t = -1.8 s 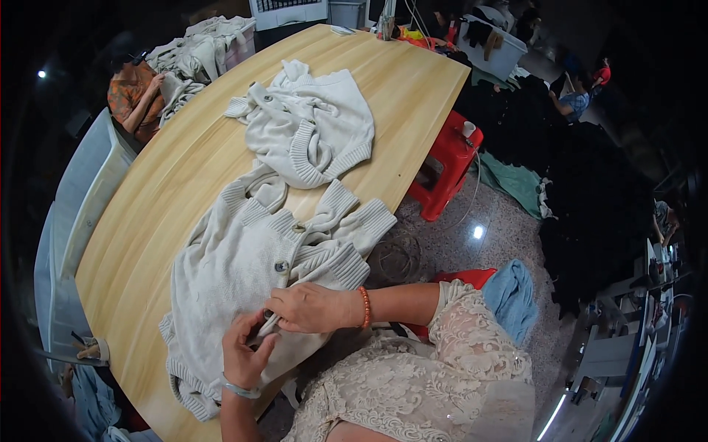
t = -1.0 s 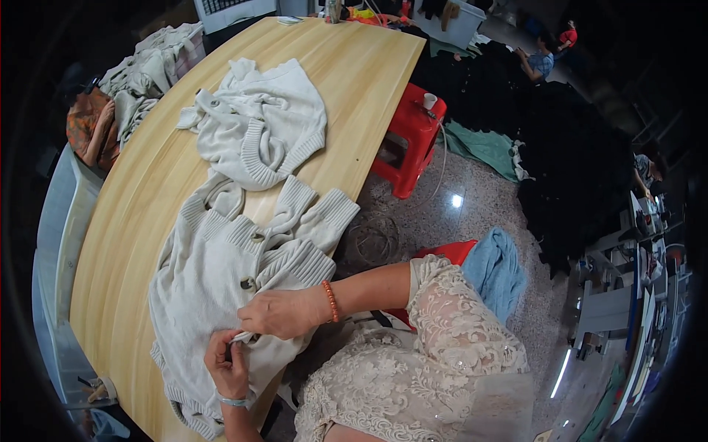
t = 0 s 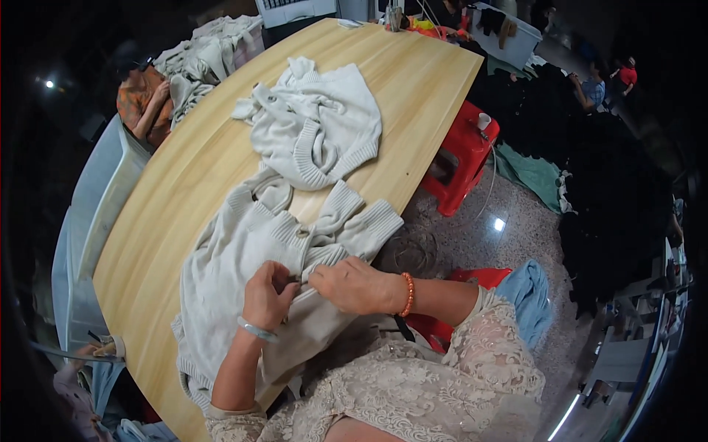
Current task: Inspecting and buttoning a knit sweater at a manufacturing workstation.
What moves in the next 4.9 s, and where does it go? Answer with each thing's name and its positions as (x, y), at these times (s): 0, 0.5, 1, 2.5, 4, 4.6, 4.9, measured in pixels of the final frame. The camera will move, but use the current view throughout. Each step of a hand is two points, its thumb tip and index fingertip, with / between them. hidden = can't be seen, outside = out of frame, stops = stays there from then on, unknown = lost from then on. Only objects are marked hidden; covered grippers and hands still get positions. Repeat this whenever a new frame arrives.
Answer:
light grey buttoned knit cardigan: (257, 276) (241, 275) (244, 279) (248, 285) (241, 290) (238, 299) (229, 309)
left hand: (293, 284)/(285, 276) (285, 281)/(284, 278) (282, 297)/(288, 284) (322, 250)/(317, 239) (308, 262)/(313, 253) (299, 262)/(298, 249) (302, 273)/(297, 254)
right hand: (329, 291)/(322, 284) (301, 295)/(295, 276) (309, 289)/(294, 277) (347, 256)/(340, 250) (332, 263)/(324, 263) (324, 256)/(312, 248) (324, 283)/(296, 243)

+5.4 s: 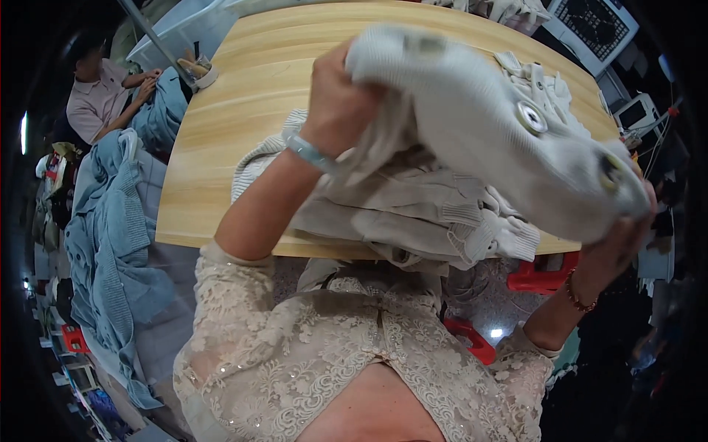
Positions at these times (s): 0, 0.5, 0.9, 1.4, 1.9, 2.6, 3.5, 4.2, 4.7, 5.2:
light grey buttoned knit cardigan: (476, 127) (587, 240) (539, 252) outside hidden hidden hidden hidden hidden hidden
light grey buttoned knit cardigan: (387, 210) (387, 210) (387, 210) (387, 210) (372, 173) (372, 191) (352, 171) (343, 152) (351, 172) (355, 179)
left hand: (390, 73)/(403, 55) (537, 310)/(607, 151) (517, 286)/(530, 268) outside (297, 185)/(298, 160) (297, 147)/(296, 133) (276, 96)/(275, 88) (246, 83)/(245, 78) (267, 135)/(262, 123) (256, 208)/(250, 202)
right hand: (621, 213)/(642, 174) (580, 271)/(604, 234) (568, 240)/(569, 205) (533, 189)/(528, 178) (448, 220)/(449, 181) (454, 155)/(461, 134) (466, 145)/(470, 121) (465, 93)/(460, 85) (475, 129)/(478, 100) (445, 254)/(429, 229)

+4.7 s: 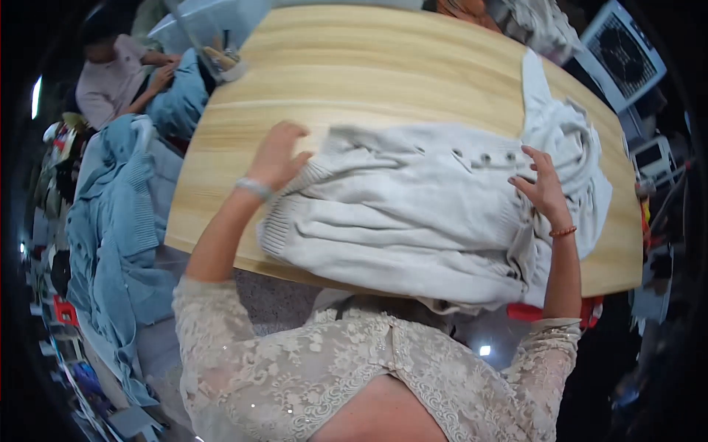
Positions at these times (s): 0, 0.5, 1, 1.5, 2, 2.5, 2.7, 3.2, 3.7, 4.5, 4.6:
light grey buttoned knit cardigan: (398, 210) (402, 217) (405, 198) (403, 196) (403, 196) (408, 193) (427, 196) (416, 201) (421, 221) (421, 208) (413, 210)
left hand: (307, 149)/(304, 135) (288, 228)/(281, 219) (298, 169)/(280, 147) (320, 233)/(332, 220) (320, 271)/(323, 247) (307, 240)/(318, 214) (332, 175)/(337, 155) (343, 170)/(353, 140) (309, 257)/(313, 229) (277, 260)/(280, 225) (253, 247)/(252, 221)
right hand: (518, 178)/(526, 149) (471, 297)/(462, 274) (496, 236)/(489, 215) (499, 237)/(489, 225) (518, 272)/(516, 256) (478, 250)/(492, 219) (483, 258)/(487, 239) (451, 323)/(447, 302) (388, 224)/(383, 174) (358, 304)/(365, 275) (405, 298)/(415, 269)

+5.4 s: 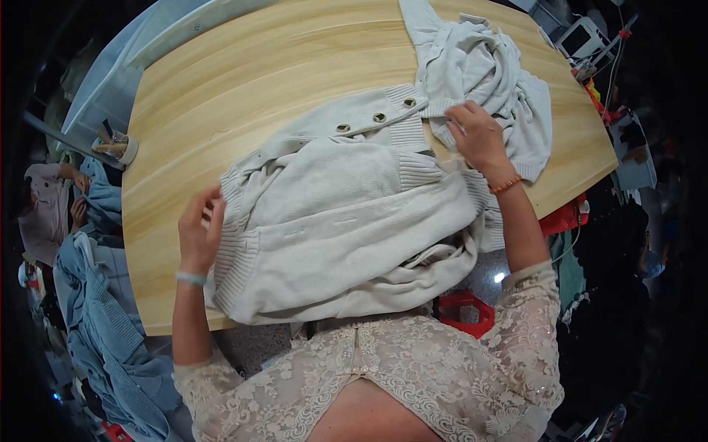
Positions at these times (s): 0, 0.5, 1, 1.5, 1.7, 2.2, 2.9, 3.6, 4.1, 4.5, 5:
light grey buttoned knit cardigan: (337, 215) (330, 213) (351, 222) (341, 221) (334, 228) (338, 223) (338, 215) (331, 221) (332, 219) (313, 225) (339, 219)
left hand: (225, 206)/(220, 188) (212, 169)/(211, 162) (239, 247)/(230, 233) (257, 256)/(240, 228) (259, 257)/(250, 235) (246, 270)/(243, 263) (263, 231)/(259, 228) (271, 262)/(267, 237) (263, 248)/(262, 244) (230, 248)/(228, 242) (287, 226)/(284, 220)
right hand: (452, 124)/(448, 115) (412, 100)/(404, 95) (466, 188)/(469, 167) (521, 165)/(516, 155) (451, 171)/(445, 157) (259, 268)/(260, 256) (280, 266)/(271, 258) (286, 248)/(267, 232) (290, 245)/(269, 241) (309, 248)/(302, 238) (302, 249)/(298, 240)

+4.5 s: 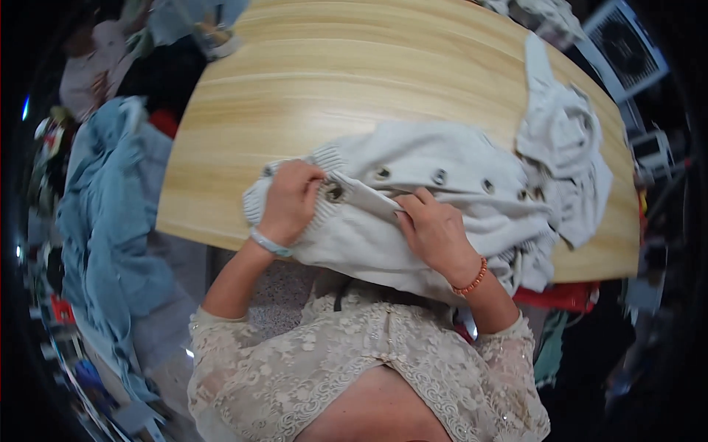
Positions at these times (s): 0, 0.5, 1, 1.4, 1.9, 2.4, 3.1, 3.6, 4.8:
light grey buttoned knit cardigan: (404, 199) (431, 206) (432, 206) (427, 207) (428, 212) (429, 212) (434, 208) (431, 209) (449, 219)
left hand: (322, 179)/(325, 173) (386, 188)/(383, 182) (389, 187)/(389, 183) (371, 201)/(386, 195) (382, 197)/(387, 196) (408, 183)/(405, 173) (435, 189)/(431, 189) (416, 197)/(426, 193) (478, 196)/(471, 191)
right hand: (401, 216)/(400, 204) (398, 213)/(400, 204) (392, 213)/(405, 191) (401, 212)/(399, 196) (408, 211)/(398, 201) (446, 218)/(450, 213) (437, 212)/(450, 190) (442, 213)/(443, 196) (478, 217)/(488, 208)

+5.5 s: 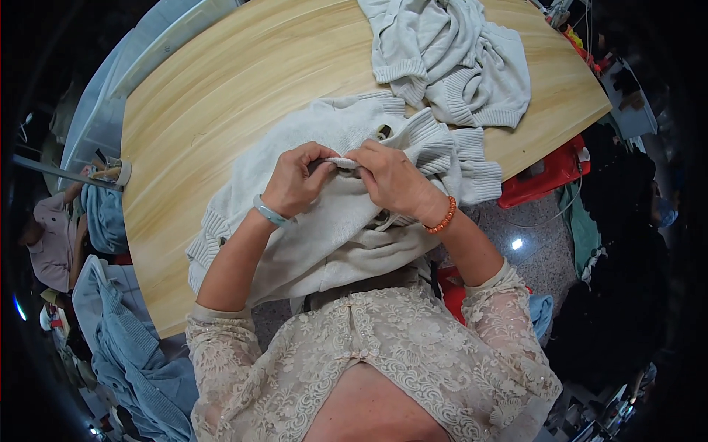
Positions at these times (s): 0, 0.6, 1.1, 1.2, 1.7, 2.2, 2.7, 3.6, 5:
light grey buttoned knit cardigan: (326, 204) (327, 199) (340, 191) (340, 191) (330, 195) (334, 194) (333, 187) (325, 188) (257, 213)
left hand: (330, 167)/(334, 162) (311, 191)/(314, 178) (370, 181)/(368, 179) (368, 173)/(365, 177) (352, 190)/(364, 181) (355, 183)/(348, 177) (404, 163)/(402, 155) (401, 174)/(407, 163) (329, 160)/(314, 115)
right hand: (360, 172)/(351, 157) (391, 205)/(389, 195) (383, 201)/(382, 183) (382, 196)/(384, 169) (387, 195)/(379, 177) (411, 195)/(416, 184) (428, 184)/(425, 172) (424, 179)/(417, 156) (349, 188)/(358, 95)

